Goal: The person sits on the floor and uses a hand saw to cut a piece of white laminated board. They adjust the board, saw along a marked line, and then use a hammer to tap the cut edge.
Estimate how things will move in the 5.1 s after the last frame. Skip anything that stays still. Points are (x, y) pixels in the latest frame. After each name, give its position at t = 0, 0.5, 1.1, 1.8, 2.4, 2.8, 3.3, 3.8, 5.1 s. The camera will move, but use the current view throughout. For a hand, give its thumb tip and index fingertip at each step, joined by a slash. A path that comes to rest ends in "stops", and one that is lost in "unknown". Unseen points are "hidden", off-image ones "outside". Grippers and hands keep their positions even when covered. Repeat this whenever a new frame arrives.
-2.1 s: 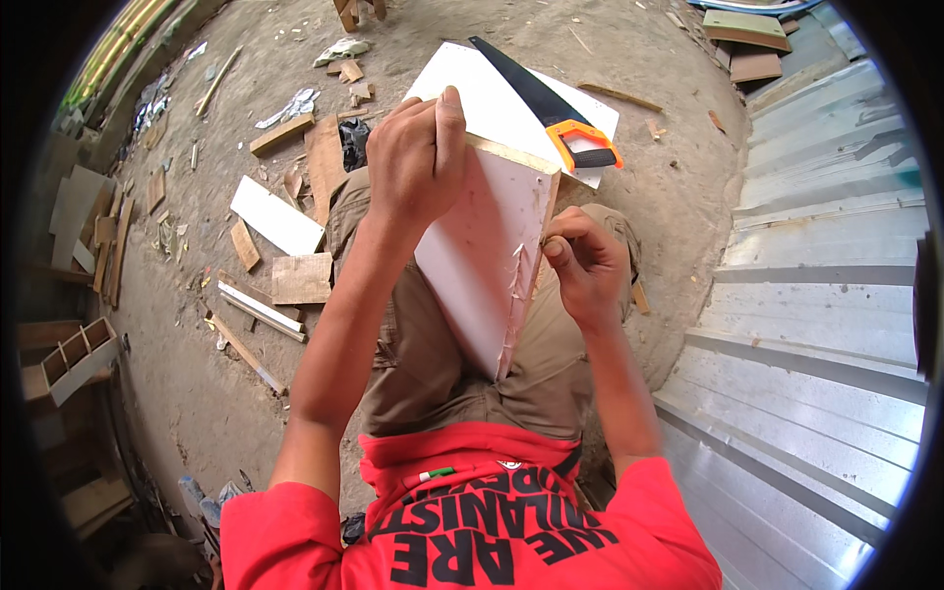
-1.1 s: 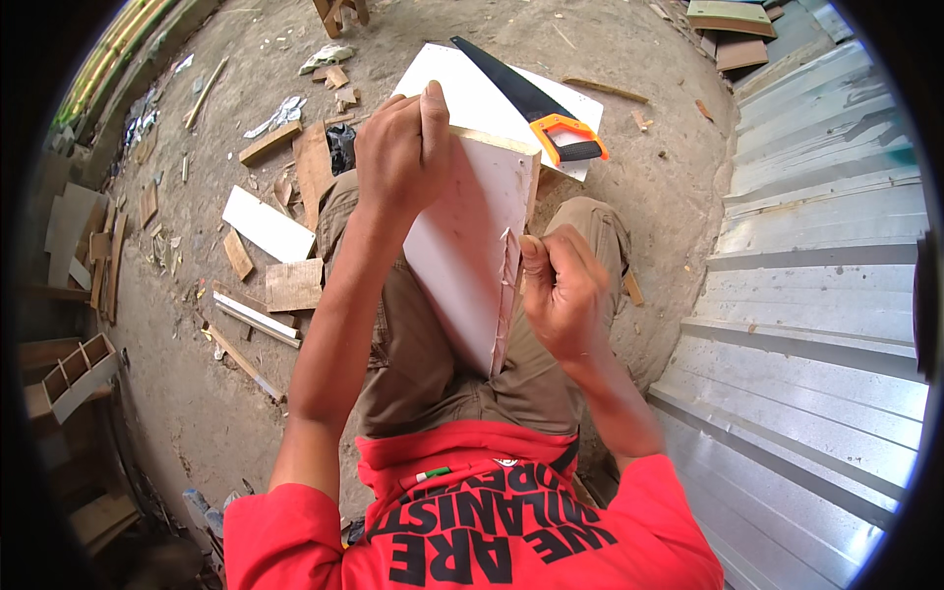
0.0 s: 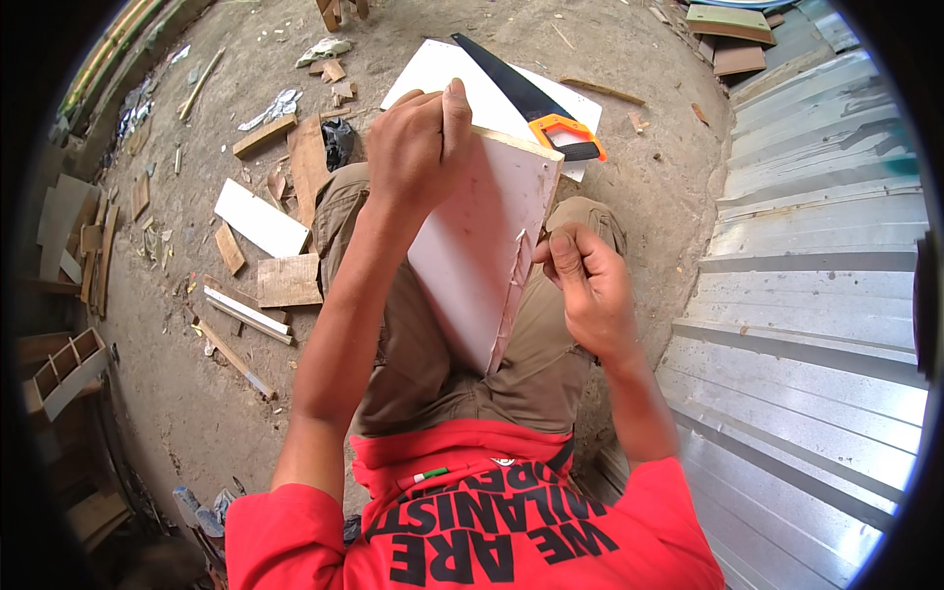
white laminated board: (481, 239) (479, 240) (337, 293) (329, 272) (342, 267) (373, 258) (404, 246) (429, 240) (435, 247)
claw hammer with wooden handle: hidden hidden (354, 223) (360, 214) (401, 107) (492, 110) (516, 150) (544, 245) (585, 196)
left hand: (460, 85)/(445, 138) (456, 86)/(439, 135) (196, 212)/(226, 230) (232, 220)/(258, 243) (236, 169)/(260, 200) (279, 129)/(291, 173) (340, 99)/(342, 143) (387, 82)/(380, 134) (395, 88)/(391, 139)
right hand: (553, 236)/(539, 264) (552, 257)/(553, 237) (443, 213)/(461, 207) (362, 235)/(378, 238) (454, 165)/(462, 183) (492, 200)/(508, 213) (520, 206)/(522, 189) (567, 207)/(605, 218) (591, 159)/(623, 161)

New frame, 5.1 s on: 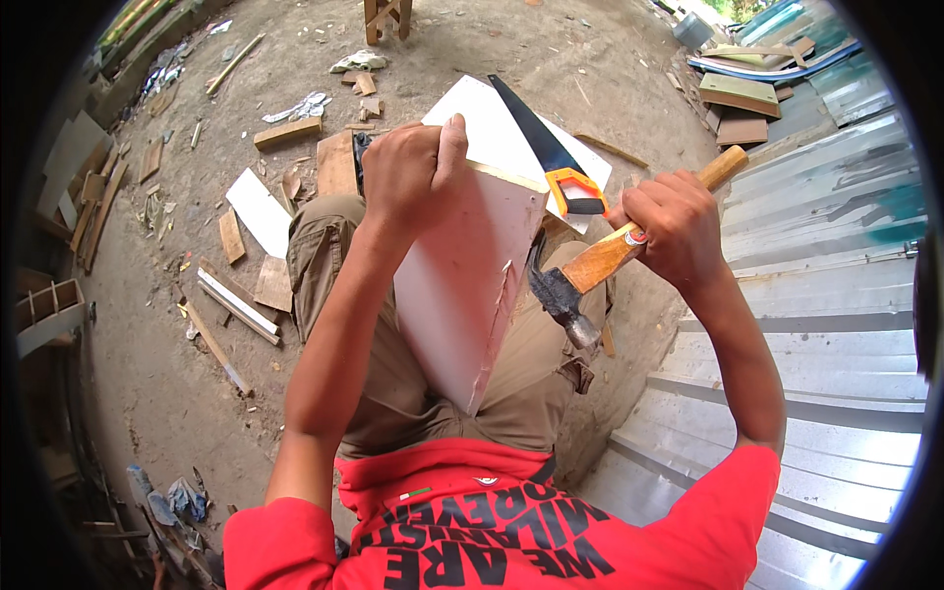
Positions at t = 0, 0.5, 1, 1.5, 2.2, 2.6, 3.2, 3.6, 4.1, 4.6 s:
white laminated board: (465, 273) (484, 290) (454, 280) (442, 278) (395, 290) (388, 293) (343, 322) (331, 323) (324, 313) (328, 286)
claw hammer with wooden handle: (619, 248) (576, 226) (619, 249) (623, 254) (537, 252) (525, 250) (514, 222) (504, 240) (485, 228) (546, 296)
left hand: (461, 123)/(441, 167) (480, 131)/(457, 170) (435, 122)/(420, 161) (416, 119)/(408, 164) (335, 129)/(349, 176) (323, 135)/(344, 173) (241, 188)/(263, 225) (221, 200)/(245, 235) (228, 197)/(253, 234) (253, 175)/(273, 215)
right hand: (610, 217)/(636, 223) (563, 207)/(588, 211) (580, 245)/(589, 247) (572, 250)/(590, 270) (510, 277)/(514, 295) (533, 251)/(499, 257) (499, 230)/(514, 234) (493, 250)/(506, 248) (480, 250)/(485, 239) (524, 305)/(522, 285)

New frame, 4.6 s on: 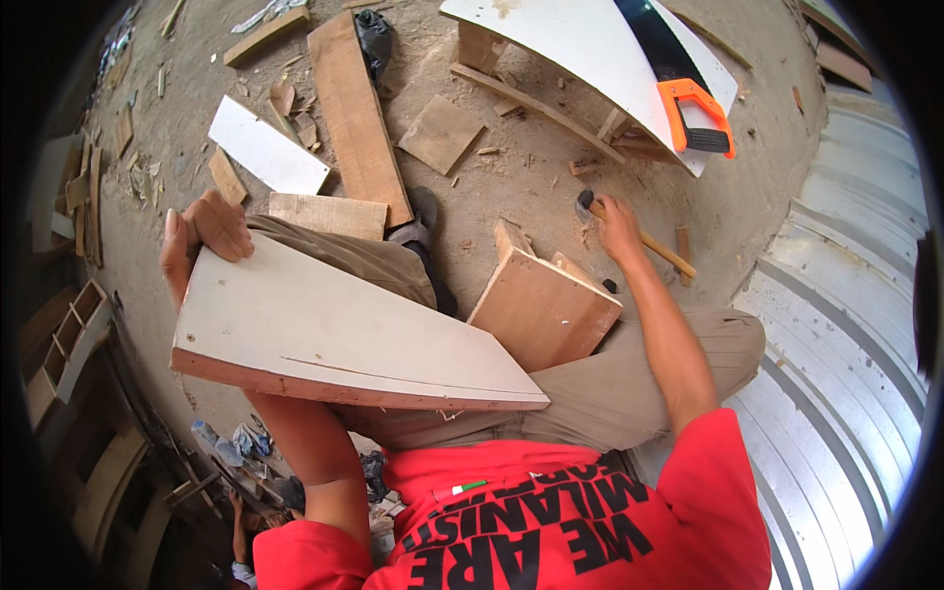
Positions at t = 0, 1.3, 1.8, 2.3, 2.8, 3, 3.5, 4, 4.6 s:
white laminated board: (339, 333) (502, 282) (531, 263) (534, 266) (598, 270) (604, 286) (618, 286) (583, 246) (596, 281)
claw hammer with wooden handle: (634, 236) (674, 323) stops
left hand: (166, 216)/(223, 256) (426, 35)/(427, 95) (528, 39)/(509, 60) (522, 37)/(503, 73) (554, 70)/(553, 85) (567, 93)/(570, 155) (617, 110)/(593, 180) (564, 100)/(543, 103) (605, 189)/(613, 181)
right hand: (599, 220)/(599, 196) (656, 248)/(628, 240) (748, 339)/(723, 328) (618, 339)/(624, 268) (654, 307)/(629, 291) (669, 314)/(637, 303) (685, 301)/(646, 308) (646, 277)/(620, 271) (640, 280)/(675, 254)

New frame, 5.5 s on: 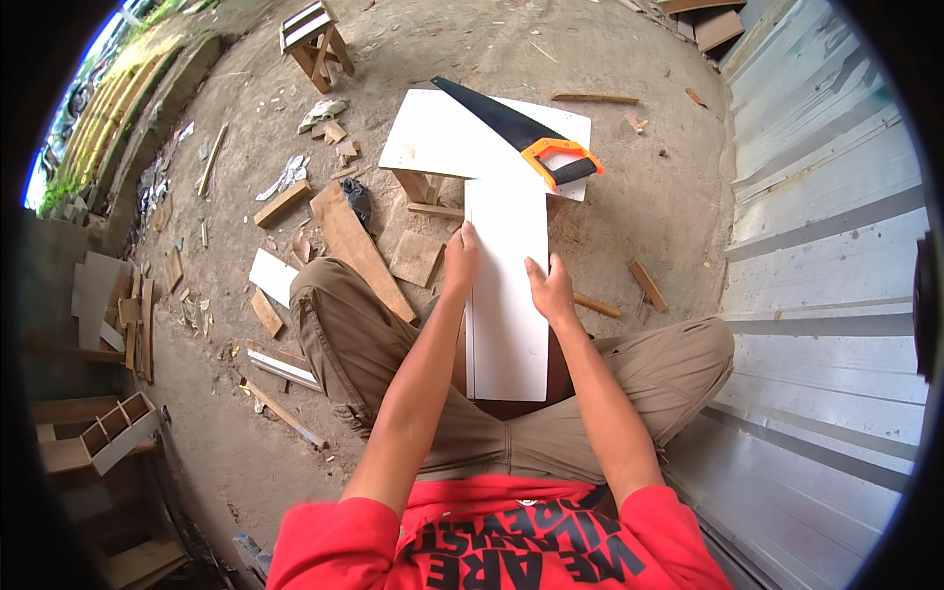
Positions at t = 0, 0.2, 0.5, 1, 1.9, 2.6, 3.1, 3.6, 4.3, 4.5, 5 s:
white laminated board: (506, 288) (512, 309) (511, 298) (518, 279) (534, 234) (541, 160) (568, 153) (571, 152) (572, 149) stops
hand saw with orange handle: (522, 131) (522, 131) (522, 131) (557, 134) (654, 206) (646, 221) (635, 230) (632, 233) (641, 181) (642, 170) (648, 183)
left hand: (468, 223)/(479, 234) (475, 242)/(481, 253) (473, 237)/(481, 255) (484, 215)/(491, 238) (522, 171)/(504, 199) (590, 138)/(589, 118) (571, 138)/(565, 114) (563, 148)/(549, 123) (574, 150)/(553, 122) stops
right hand: (526, 260)/(541, 265) (540, 257)/(566, 243) (563, 204)/(569, 172) (591, 182)/(603, 174) (656, 261)/(646, 271) (638, 295)/(633, 304) (623, 318)/(627, 332) (616, 330)/(619, 345) (640, 284)/(647, 301) (640, 253)/(646, 275) (636, 259)/(641, 281)

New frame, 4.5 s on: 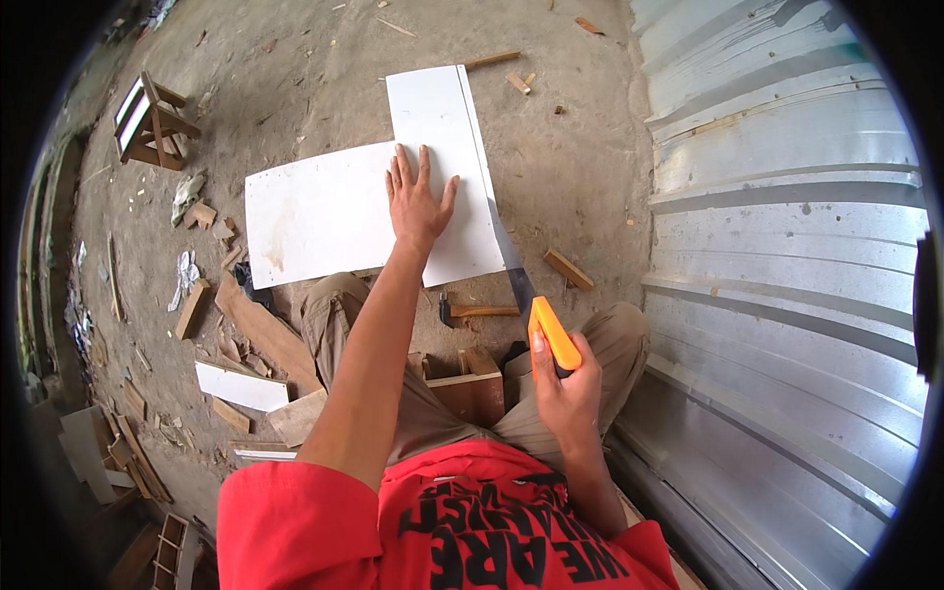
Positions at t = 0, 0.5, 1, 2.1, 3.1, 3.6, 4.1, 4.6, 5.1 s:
hand saw with orange handle: (522, 288) (532, 306) (527, 319) (511, 317) (512, 323) (513, 332) (513, 322) (512, 330) (512, 321)
left hand: (453, 182)/(421, 151) (455, 176)/(421, 145) (454, 197)/(431, 163) (457, 201)/(435, 166) (487, 239)/(458, 184) (487, 240)/(459, 185) unknown
right hand: (538, 352)/(550, 363) (534, 363)/(545, 374) (523, 371)/(531, 383) (513, 381)/(513, 390) (513, 386)/(512, 392) (511, 393)/(509, 401) (511, 380)/(508, 388) stops

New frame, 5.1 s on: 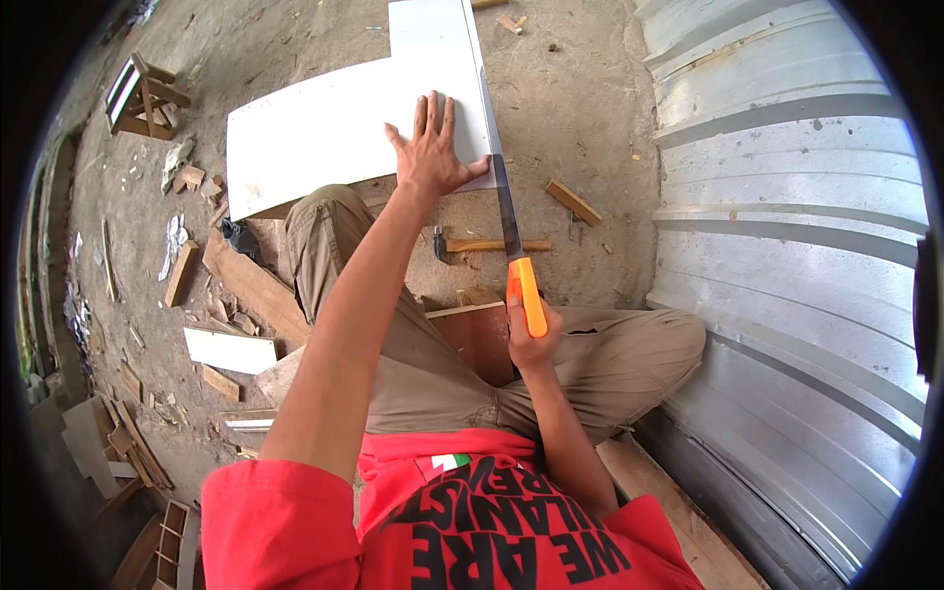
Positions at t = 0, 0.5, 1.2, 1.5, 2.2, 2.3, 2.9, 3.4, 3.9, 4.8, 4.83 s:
white laminated board: (443, 88) (444, 91) (437, 90) (446, 88) (438, 88) (440, 87) (436, 88) (439, 87) (438, 86) (434, 105) (433, 105)
hand saw with orange handle: (509, 218) (510, 227) (516, 225) (510, 229) (508, 235) (506, 231) (503, 223) (508, 240) (527, 215) (580, 235) (581, 234)
left hand: (481, 162)/(448, 102) (484, 170)/(461, 115) (488, 190)/(477, 135) (480, 196)/(482, 167) (479, 189)/(482, 163) (479, 189)/(482, 164) (480, 190)/(483, 165) (480, 193)/(482, 169) (480, 190)/(481, 159) (486, 184)/(469, 133) (494, 183)/(473, 134)
right hand: (514, 303)/(513, 313) (519, 306)/(520, 317) (517, 304)/(521, 318) (513, 309)/(515, 319) (517, 315)/(518, 324) (515, 313)/(517, 321) (512, 304)/(513, 316) (515, 314)/(516, 327) (528, 305)/(526, 315) (560, 296)/(552, 308) (562, 296)/(554, 310)

